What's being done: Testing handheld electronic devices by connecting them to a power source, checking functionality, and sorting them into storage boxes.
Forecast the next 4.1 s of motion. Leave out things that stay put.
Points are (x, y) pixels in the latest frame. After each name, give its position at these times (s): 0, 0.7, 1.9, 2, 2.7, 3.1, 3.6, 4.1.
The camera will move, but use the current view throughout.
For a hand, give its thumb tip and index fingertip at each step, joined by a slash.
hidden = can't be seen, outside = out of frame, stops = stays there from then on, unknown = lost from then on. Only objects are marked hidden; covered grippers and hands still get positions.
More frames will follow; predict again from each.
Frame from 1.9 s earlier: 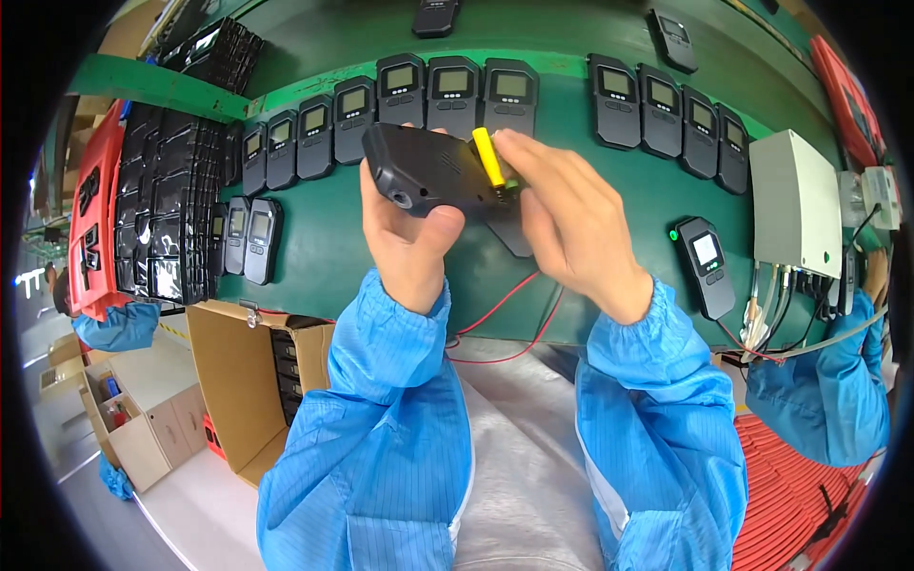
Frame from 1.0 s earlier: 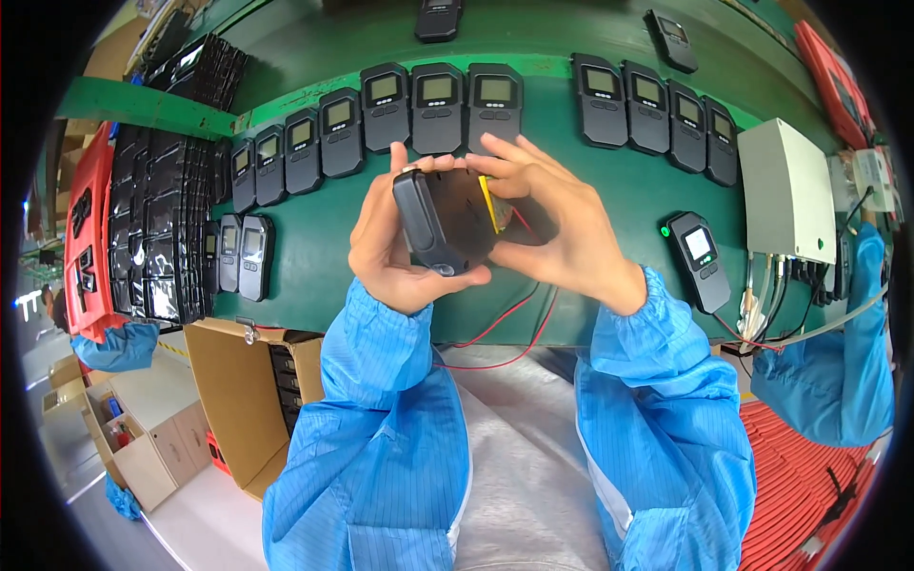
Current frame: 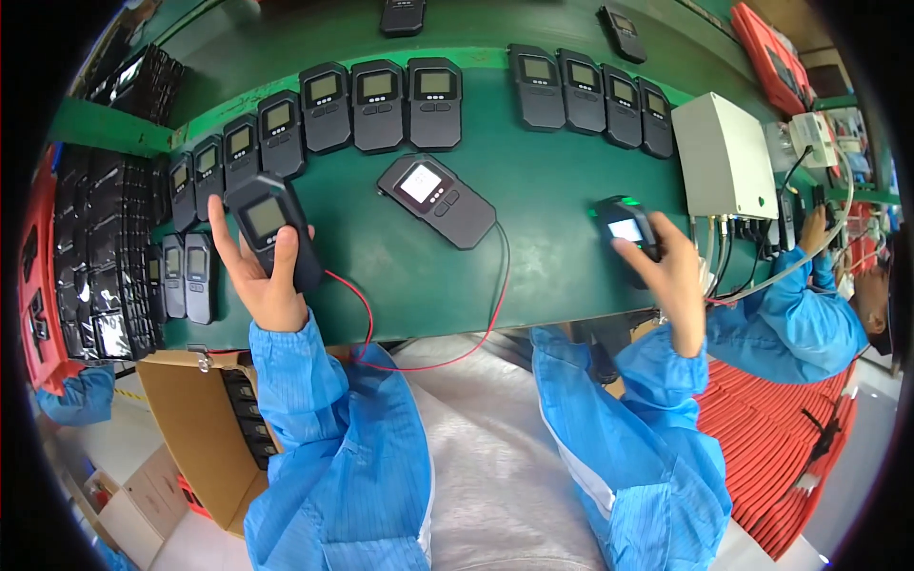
black handheld tester: (274, 231) (306, 233) (294, 246) stops
black handheld tester: (630, 240) (507, 91) (428, 21) (392, 4) (259, 41) stops
black handheld tester: (200, 277) (200, 277) (200, 277) (200, 277) (200, 277) (218, 276) (359, 196) (434, 139)
yellow-green wired dummy batteries: hidden hidden (518, 114) (512, 110) (515, 117) (484, 122) (478, 113) (467, 157)
left hand: (290, 224)/(218, 198) (327, 229)/(258, 190) (423, 31)/(402, 5) (376, 3)/outside (194, 226)/(172, 205) (243, 284)/(200, 260) (401, 251)/(332, 129) (447, 216)/(406, 102)
right hand: (626, 249)/(639, 221) (532, 66)/(486, 85) (543, 96)/(508, 95) (538, 93)/(503, 93) (522, 119)/(491, 108) (493, 131)/(476, 118) (483, 137)/(497, 110) (480, 176)/(484, 151)

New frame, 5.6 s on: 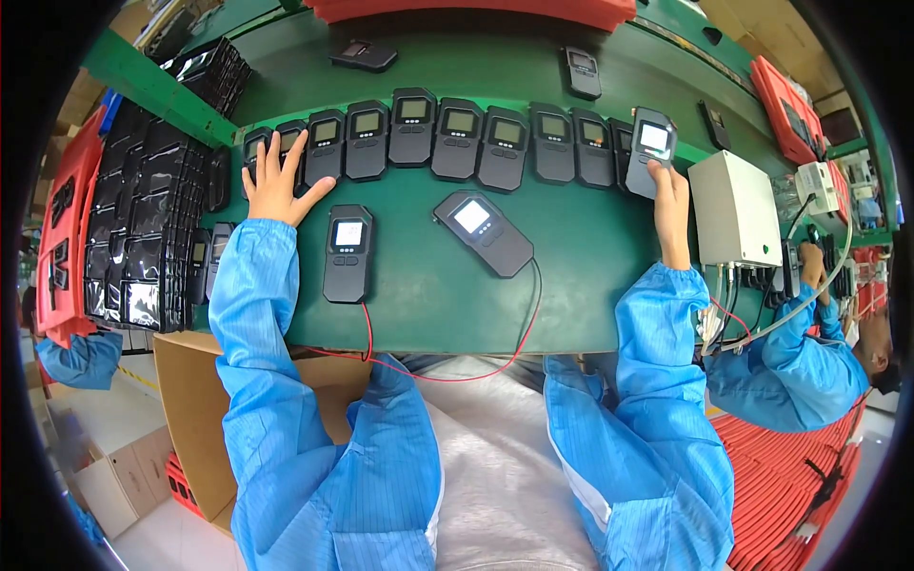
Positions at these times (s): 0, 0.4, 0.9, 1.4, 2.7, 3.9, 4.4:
black handheld tester: (348, 253) (348, 253) (348, 253) (348, 258) (454, 262) stops
black handheld tester: (484, 233) (484, 233) (484, 233) (488, 240) (526, 218) stops
black handheld tester: (650, 153) (627, 253) (634, 247) stops
bunch of black handheld testers: hidden hidden hidden hidden (284, 361) (293, 409) (298, 453)
left hand: (327, 185)/(300, 135) (392, 173)/(398, 106) (458, 176)/(474, 113) (379, 274)/(370, 209) (298, 382)/(285, 369) (310, 420)/(286, 402) (312, 468)/(286, 451)
right hand: (652, 162)/(644, 164) (637, 265)/(646, 242) (515, 178)/(512, 137) (500, 276)/(489, 234) (354, 332)/(320, 297) stops

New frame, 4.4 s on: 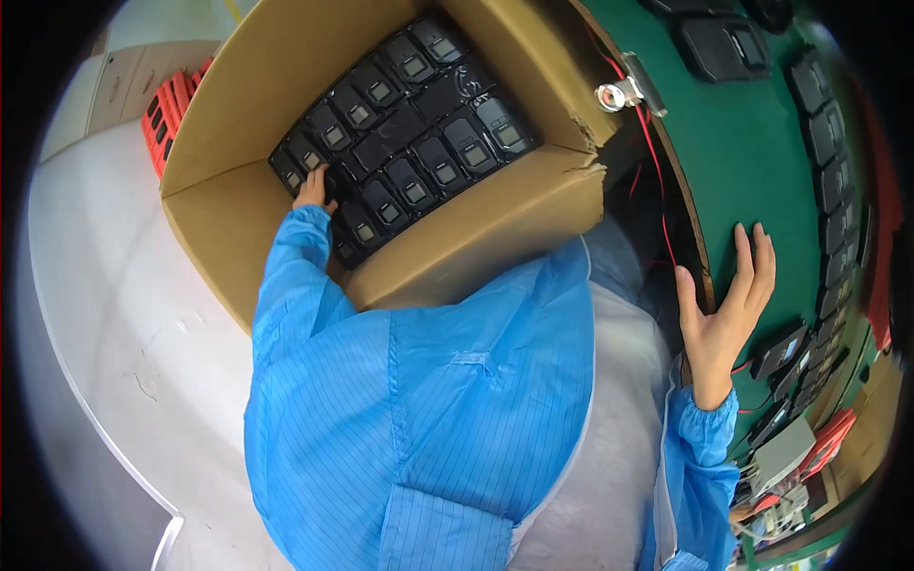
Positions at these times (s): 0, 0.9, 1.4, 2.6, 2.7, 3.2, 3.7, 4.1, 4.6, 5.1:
bunch of black handheld testers: (333, 183) (818, 351) (814, 324) (826, 217) (827, 212) (844, 253) (826, 214) (827, 211) (848, 237) (848, 237)
left hand: (331, 209)/(322, 170) (591, 178)/(632, 108) (707, 222)/(778, 277) (694, 98)/(746, 52) (699, 92)/(746, 48) (738, 58)/(745, 8) (679, 100)/(723, 37) (688, 97)/(731, 32) (692, 97)/(734, 30) (761, 153)/(803, 126)
right hand: (696, 265)/(741, 225) (703, 285)/(766, 252) (701, 329)/(776, 317) (706, 220)/(766, 190) (704, 221)/(764, 190) (700, 211)/(750, 178) (724, 189)/(764, 164) (724, 187)/(761, 160) (718, 248)/(762, 212) (791, 389)/(806, 377)

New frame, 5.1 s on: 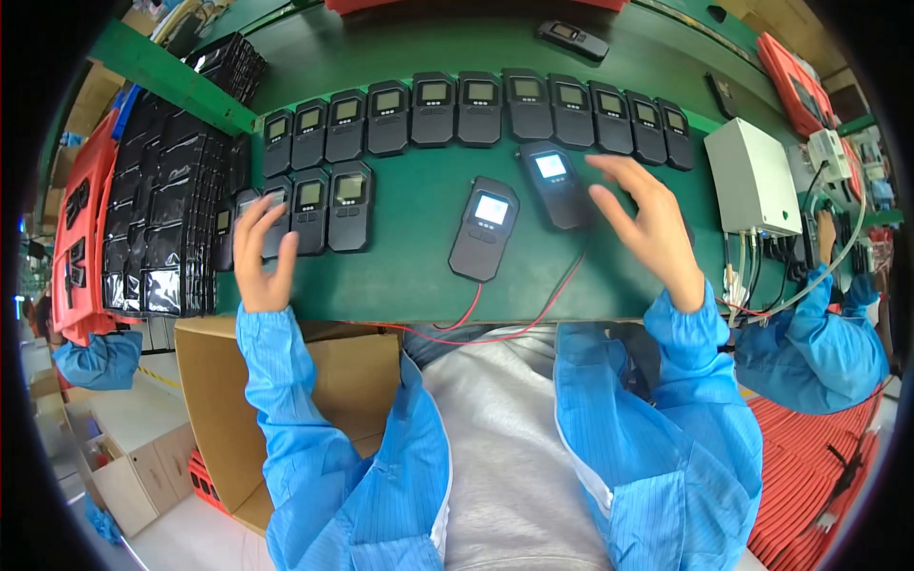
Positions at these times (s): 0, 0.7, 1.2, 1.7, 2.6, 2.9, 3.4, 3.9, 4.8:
black handheld tester: (484, 230) (460, 217) (448, 215) stops
black handheld tester: (557, 184) (557, 184) (557, 184) (557, 184) (557, 184) (557, 184) (557, 184) (557, 184) (536, 183)
row of black handheld testers: (388, 117) (388, 117) (388, 117) (380, 112) (361, 102) (355, 96) (431, 77) stops
left hand: (301, 243)/(279, 205) (459, 279)/(474, 186) (432, 180)/(435, 113) unknown
right hand: (589, 197)/(585, 167) (604, 156)/(603, 134) (613, 193)/(616, 155) (650, 122)/(667, 107) (669, 120)/(676, 109) (668, 120)/(673, 106) (648, 124)/(661, 104) unknown

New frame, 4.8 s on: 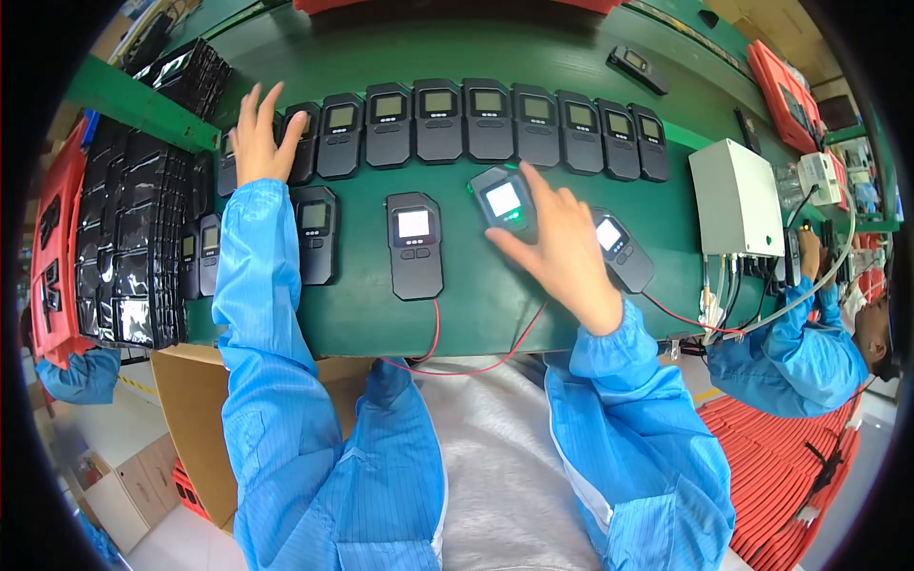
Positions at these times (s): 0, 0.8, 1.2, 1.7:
black handheld tester: (510, 210) (544, 140) (403, 43) (442, 37)
bunch of black handheld testers: (308, 233) (308, 233) (308, 233) (280, 227)
left hand: (304, 117)/(277, 88) (528, 90)/(521, 70) (397, 18)/(389, 5) (330, 231)/(294, 191)
right hand: (512, 224)/(527, 186) (530, 158)/(519, 156) (471, 200)/(444, 177) (473, 207)/(450, 207)

